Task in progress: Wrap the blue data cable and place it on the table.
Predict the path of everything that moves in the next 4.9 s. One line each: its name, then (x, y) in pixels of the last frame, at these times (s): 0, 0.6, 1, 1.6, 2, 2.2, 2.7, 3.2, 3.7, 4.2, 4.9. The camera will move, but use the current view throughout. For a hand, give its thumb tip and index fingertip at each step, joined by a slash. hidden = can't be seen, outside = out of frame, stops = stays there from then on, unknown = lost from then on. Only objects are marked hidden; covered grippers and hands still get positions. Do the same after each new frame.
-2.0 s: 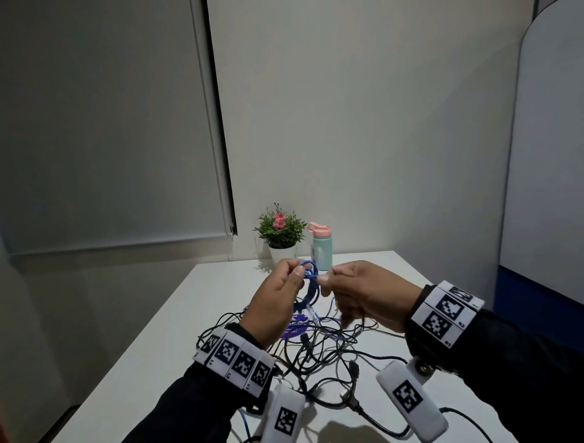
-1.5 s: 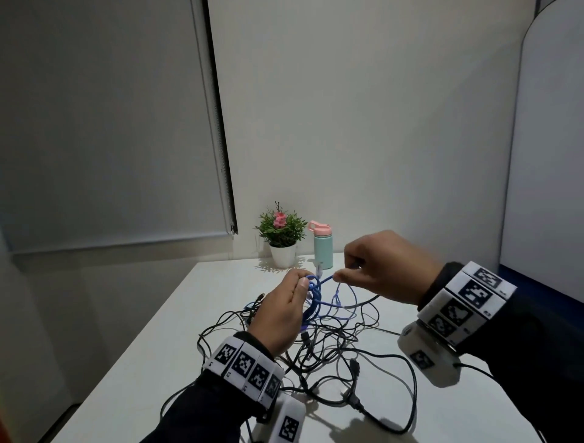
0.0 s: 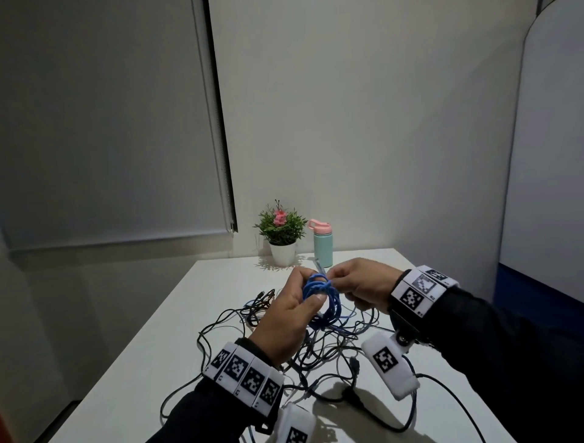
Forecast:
blue data cable: (323, 301) (300, 285) (306, 295) (299, 290) (296, 301) (298, 298) (299, 294) (328, 306) (326, 307) (300, 290) (297, 286)
left hand: (323, 294)/(324, 285) (297, 268)/(303, 262) (304, 279)/(308, 274) (302, 297)/(310, 271) (297, 272)/(297, 280) (292, 277)/(294, 279) (286, 277)/(288, 277) (304, 314)/(306, 287) (320, 302)/(320, 290) (300, 289)/(296, 279) (301, 281)/(304, 273)
right hand: (322, 287)/(326, 291) (338, 292)/(346, 290) (317, 283)/(319, 291) (308, 297)/(321, 303) (310, 290)/(317, 299) (311, 286)/(315, 295) (323, 283)/(327, 291) (315, 284)/(330, 299) (328, 292)/(332, 300) (316, 297)/(306, 291) (305, 288)/(310, 296)

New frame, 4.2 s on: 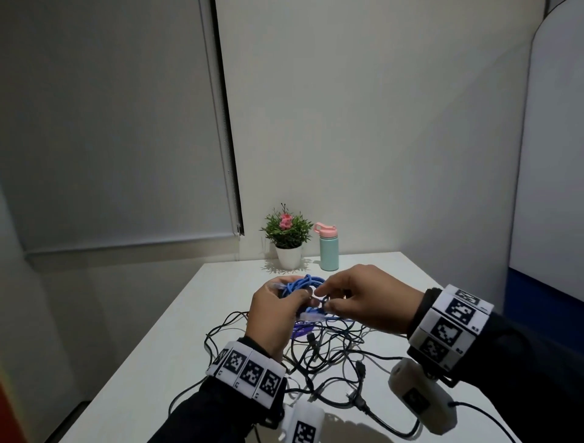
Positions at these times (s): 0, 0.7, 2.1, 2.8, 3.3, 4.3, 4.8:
blue data cable: (306, 292) (303, 289) (318, 300) (320, 299) (307, 291) (312, 290) (312, 287)
left hand: (306, 291)/(301, 282) (307, 284)/(309, 276) (305, 276)/(316, 286) (322, 287)/(323, 279) (310, 281)/(315, 276) (311, 283)/(300, 282) (303, 270)/(309, 282)
right hand: (322, 300)/(311, 294) (311, 291)/(316, 298) (324, 270)/(331, 289) (321, 300)/(321, 303) (313, 295)/(310, 295) (330, 273)/(334, 284) (332, 275)/(322, 282)

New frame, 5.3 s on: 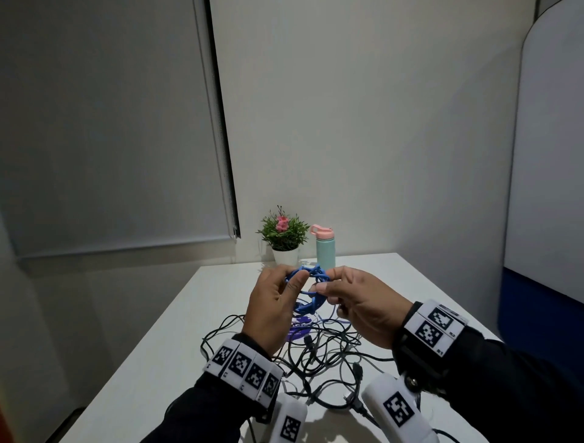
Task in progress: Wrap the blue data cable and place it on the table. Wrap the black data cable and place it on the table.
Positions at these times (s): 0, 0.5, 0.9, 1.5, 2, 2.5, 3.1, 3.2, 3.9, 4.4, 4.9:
blue data cable: (308, 288) (318, 292) (325, 297) (404, 326) stops
black data cable: hidden hidden hidden (351, 332) (351, 332) (351, 332) (339, 310) (336, 289) (323, 257) (336, 255) (322, 238)
left hand: (302, 271)/(307, 275) (308, 273)/(317, 276) (327, 322)/(329, 292) (315, 413)/(318, 403) (296, 405)/(304, 404) (293, 413)/(303, 409) (295, 405)/(302, 399) (291, 395)/(296, 390) (270, 273)/(281, 280) (236, 320)/(248, 317) (323, 240)/(318, 225)
right hand: (314, 287)/(321, 281) (322, 282)/(323, 271) (333, 288)/(333, 278) (414, 321)/(415, 314) (397, 291)/(406, 289) (343, 315)/(366, 333) (345, 294)/(343, 292) (341, 277)/(339, 269) (354, 223)/(357, 215) (406, 195)/(402, 203) (323, 229)/(310, 225)

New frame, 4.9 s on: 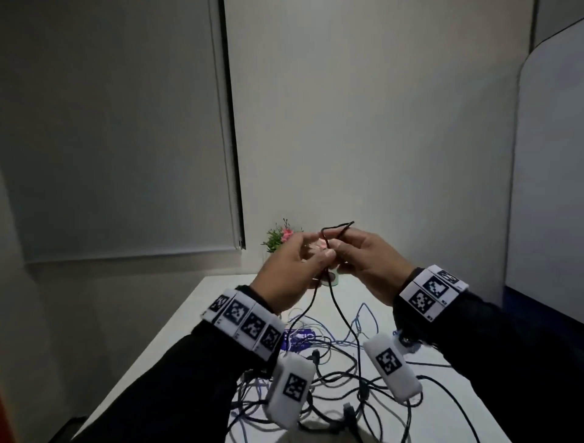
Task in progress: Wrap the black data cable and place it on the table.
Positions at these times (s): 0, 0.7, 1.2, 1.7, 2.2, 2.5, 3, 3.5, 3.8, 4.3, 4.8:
black data cable: (328, 251) (329, 237) (332, 255) (313, 285) (333, 262) (322, 284) (341, 282) (332, 293) (322, 305) (319, 300) (313, 293)
left hand: (331, 252)/(326, 239) (285, 252)/(286, 264) (254, 290)/(252, 315) (310, 295)/(308, 313) (288, 276)/(293, 288) (322, 288)/(328, 292) (293, 299)/(296, 316) (314, 311)/(297, 339) (286, 266)/(314, 272) (320, 295)/(325, 341) (313, 290)/(337, 327)
right hand: (330, 242)/(318, 238) (371, 238)/(358, 234) (413, 253)/(408, 254) (323, 282)/(328, 293) (383, 276)/(384, 270) (325, 286)/(318, 282) (382, 260)/(380, 263) (356, 272)/(353, 284) (342, 323)/(341, 331) (333, 280)/(337, 293) (331, 270)/(339, 287)

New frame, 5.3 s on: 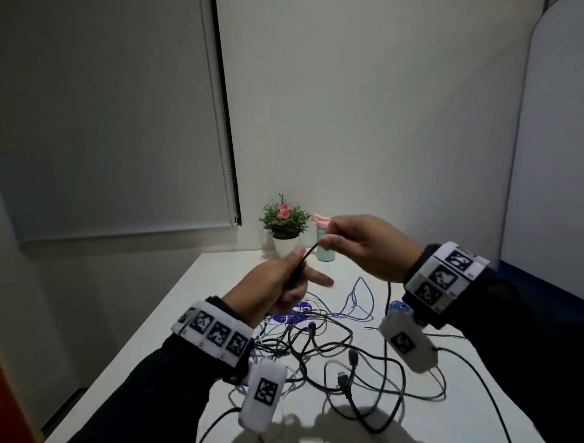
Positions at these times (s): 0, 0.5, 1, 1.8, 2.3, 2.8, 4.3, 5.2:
black data cable: (304, 259) (288, 256) (254, 237) (278, 285) (294, 285) (302, 316) (314, 306) (310, 289)
left hand: (304, 247)/(326, 280) (282, 246)/(294, 259) (256, 219)/(267, 211) (280, 250)/(296, 300) (294, 240)/(286, 291) (318, 256)/(320, 328) (305, 287)/(309, 298) (302, 276)/(308, 277)
right hand: (320, 238)/(329, 248) (311, 232)/(318, 247) (286, 270)/(293, 282) (296, 256)/(304, 260) (303, 261)/(299, 244) (307, 295)/(304, 290) (331, 263)/(329, 262) (313, 286)/(310, 288)

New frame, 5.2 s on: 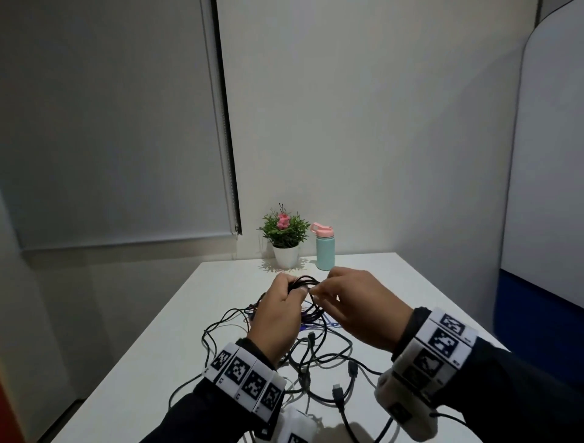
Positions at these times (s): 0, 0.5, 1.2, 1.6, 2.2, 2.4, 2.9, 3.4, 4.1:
black data cable: (308, 299) (302, 298) (295, 293) (318, 305) (318, 301) (317, 305) (312, 291) (308, 301) (306, 296)
left hand: (300, 286)/(306, 286) (292, 287)/(301, 290) (290, 278)/(290, 288) (307, 289)/(315, 295) (312, 285)/(311, 297) (311, 285)/(313, 291) (306, 283)/(306, 290) (295, 274)/(303, 289) (307, 286)/(297, 291)
right hand: (311, 296)/(307, 298) (307, 302)/(312, 303) (322, 273)/(324, 281) (331, 254)/(334, 264) (323, 286)/(332, 295) (325, 301)/(331, 312) (308, 298)/(305, 291) (315, 280)/(316, 284) (323, 269)/(330, 279)

